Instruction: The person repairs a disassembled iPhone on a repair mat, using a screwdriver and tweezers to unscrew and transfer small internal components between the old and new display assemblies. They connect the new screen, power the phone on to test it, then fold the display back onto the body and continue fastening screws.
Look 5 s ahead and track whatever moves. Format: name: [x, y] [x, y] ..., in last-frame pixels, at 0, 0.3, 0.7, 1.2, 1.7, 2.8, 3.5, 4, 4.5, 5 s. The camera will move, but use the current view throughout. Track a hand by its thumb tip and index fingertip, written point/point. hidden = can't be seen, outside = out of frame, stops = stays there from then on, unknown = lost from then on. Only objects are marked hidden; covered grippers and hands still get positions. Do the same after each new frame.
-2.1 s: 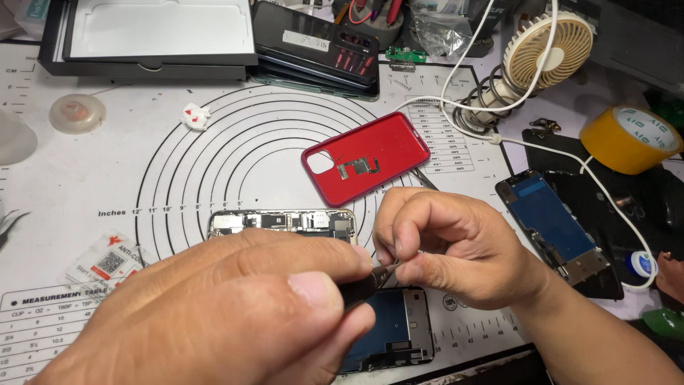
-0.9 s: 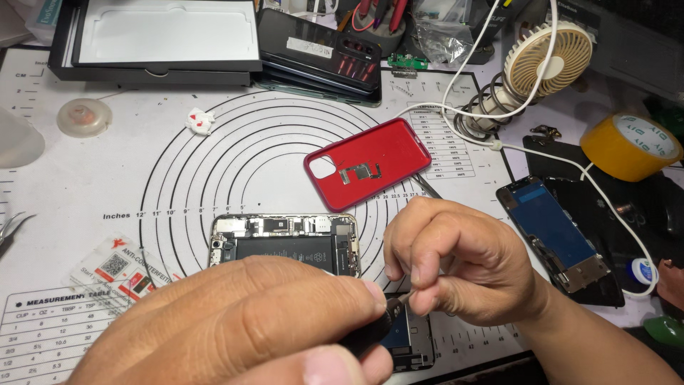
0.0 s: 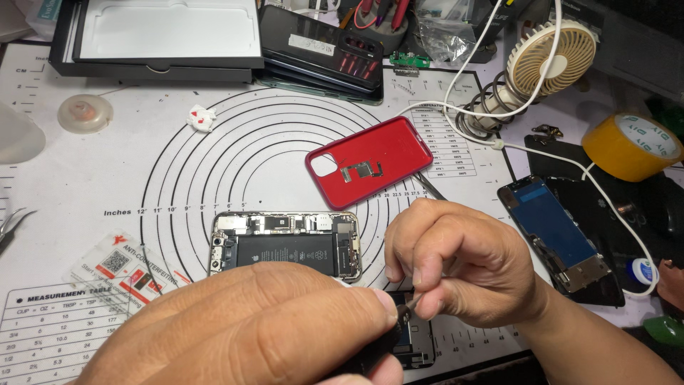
black screwdriver with red cap: [371, 351] [372, 351] [370, 350] [370, 348] [346, 316] [346, 319] [347, 319] [287, 349] [241, 372] [249, 369]
left hand: [400, 365]/[378, 292] [405, 362]/[380, 292] [387, 373]/[376, 295] [380, 377]/[366, 299] [391, 345]/[328, 309] [374, 350]/[301, 336] [349, 329]/[312, 255] outside/[287, 305] [291, 369]/[288, 331] [293, 373]/[301, 333]
right hand: [432, 315]/[431, 284] [428, 315]/[430, 284] [425, 315]/[429, 284] [423, 315]/[426, 285] [410, 313]/[412, 274] [404, 307]/[414, 289] [403, 314]/[406, 272] outside/[318, 351] outside/[324, 351] outside/[327, 348]

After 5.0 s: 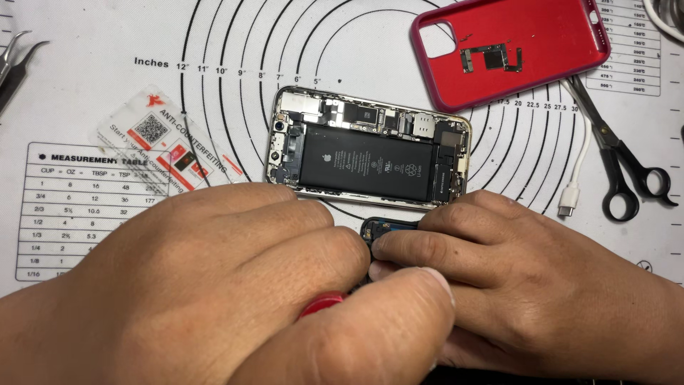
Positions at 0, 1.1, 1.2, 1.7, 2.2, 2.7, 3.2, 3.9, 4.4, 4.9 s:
black screwdriver with red cap: [322, 305] [363, 368] [355, 362] hidden hidden hidden hidden [195, 122] stops
left hand: [385, 326]/[411, 278] [341, 349]/[349, 294] [339, 342]/[337, 297] [349, 350]/[348, 302] [357, 315]/[346, 308] [342, 316]/[371, 275] [145, 150]/[163, 46] outside [114, 325]/[117, 314] [196, 367]/[196, 349]
right hand: [413, 345]/[401, 286] [420, 348]/[380, 281] [423, 346]/[378, 280] [414, 356]/[392, 289] [414, 373]/[378, 281] [439, 340]/[414, 263] [500, 144]/[512, 132] [498, 124]/[506, 124] [491, 120]/[511, 120] [533, 101]/[540, 117]

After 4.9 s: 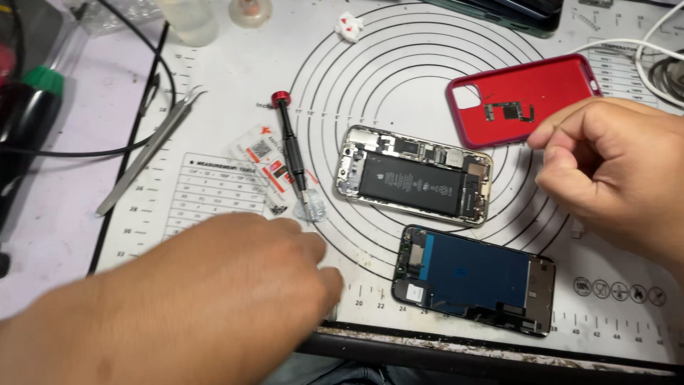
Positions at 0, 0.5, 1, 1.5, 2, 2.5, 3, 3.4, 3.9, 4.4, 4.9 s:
silver precision screwdriver: [288, 308] [288, 308] [316, 302] [360, 293] [442, 277] [473, 270] [459, 279] [442, 292] [425, 280] [411, 271] [429, 294]
left hand: [269, 326]/[269, 313] [240, 305]/[246, 277] [284, 309]/[283, 298] [340, 249]/[384, 170] [442, 304]/[422, 269] [454, 325]/[472, 284] [455, 328]/[472, 285] [446, 319]/[458, 253] [426, 296]/[468, 246] [440, 305]/[469, 264] [445, 328]/[489, 298]
right hand: [546, 146]/[553, 159] [538, 175]/[547, 162] [518, 196]/[512, 147] [502, 224]/[493, 163] [472, 263]/[464, 189] [473, 267]/[467, 190] [475, 264]/[467, 186] [475, 263]/[466, 182] [465, 289]/[441, 261] [452, 293]/[431, 269] [462, 294]/[411, 264]

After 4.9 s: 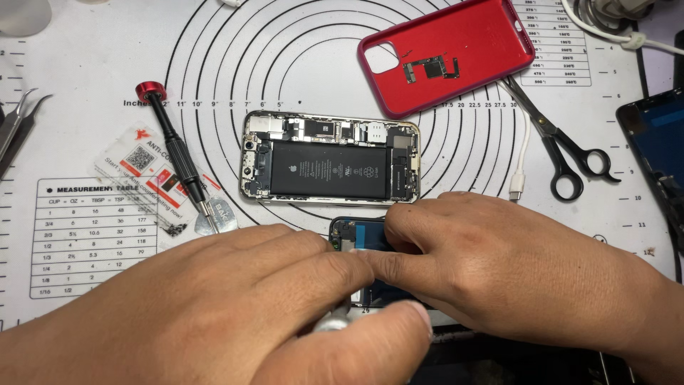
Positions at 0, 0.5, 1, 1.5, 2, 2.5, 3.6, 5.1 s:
silver precision screwdriver: [333, 321] [337, 335] [354, 306] [367, 319] [348, 330] [290, 344] hidden [377, 272]
left hand: [365, 349]/[407, 309] [356, 324]/[361, 323] [381, 323]/[341, 307] [400, 337]/[364, 320] [366, 341]/[362, 327] [321, 339]/[327, 316] [370, 330]/[352, 312] [353, 330]/[397, 276]
right hand: [408, 279]/[350, 258] [408, 276]/[360, 260] [402, 282]/[358, 267] [405, 288]/[385, 273] [401, 282]/[371, 259] [411, 286]/[355, 251] [412, 285]/[351, 252] [490, 159]/[464, 187]

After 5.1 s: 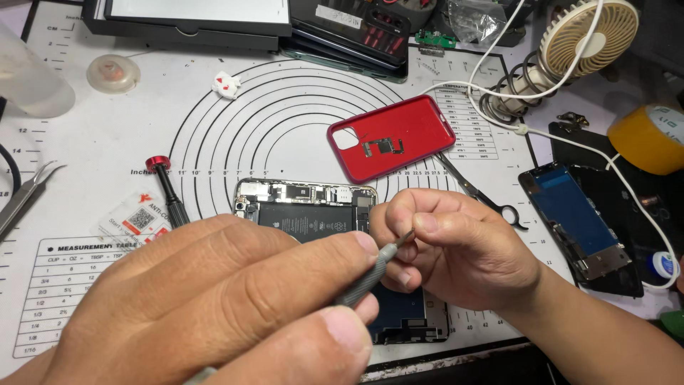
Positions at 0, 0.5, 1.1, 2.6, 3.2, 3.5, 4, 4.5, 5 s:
silver precision screwdriver: [351, 294] [350, 298] [351, 303] hidden hidden hidden hidden hidden [299, 258]
left hand: [335, 341]/[364, 294] [341, 346]/[360, 310] [371, 354]/[403, 292] [350, 313]/[351, 263] [333, 302]/[350, 244] [308, 316]/[335, 255] [320, 315]/[346, 251] [322, 303]/[337, 249] [300, 273]/[323, 219]
right hand: [427, 215]/[411, 236] [428, 217]/[412, 236] [424, 215]/[405, 234] [369, 271]/[371, 259] [364, 286]/[361, 268] [356, 311]/[339, 293] [352, 311]/[344, 295] [348, 316]/[328, 292] [354, 320]/[322, 288]

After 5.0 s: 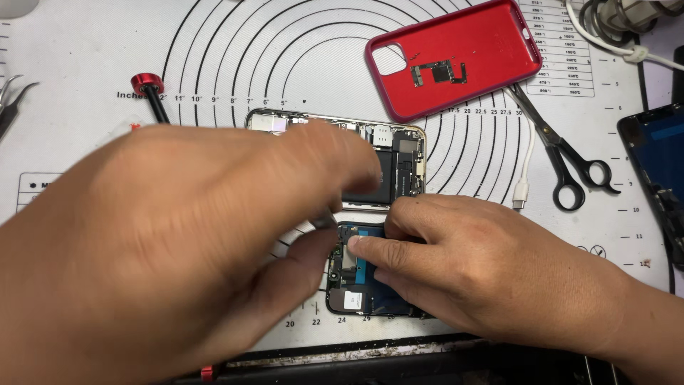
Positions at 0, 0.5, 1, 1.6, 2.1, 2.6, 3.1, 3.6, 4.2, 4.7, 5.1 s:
silver precision screwdriver: [322, 219] [293, 170] [294, 178] [291, 179] [289, 178] [285, 170] [287, 172] [283, 163] [255, 133] [319, 218] [321, 215]
left hand: [323, 237]/[358, 168] [312, 217]/[328, 124] [316, 231]/[327, 124] [313, 229]/[319, 130] [320, 226]/[322, 118] [318, 224]/[312, 109] [328, 226]/[319, 115] [323, 218]/[312, 101] [299, 186]/[287, 55] [324, 228]/[346, 172] [327, 236]/[342, 178]
right hand: [384, 285]/[348, 247] [374, 277]/[381, 244] [373, 271]/[384, 251] [375, 271]/[389, 253] [377, 273]/[391, 244] [376, 272]/[392, 254] [378, 271]/[394, 253] [377, 278]/[395, 235] [390, 260]/[385, 243] [386, 276]/[359, 245] [381, 280]/[359, 249]

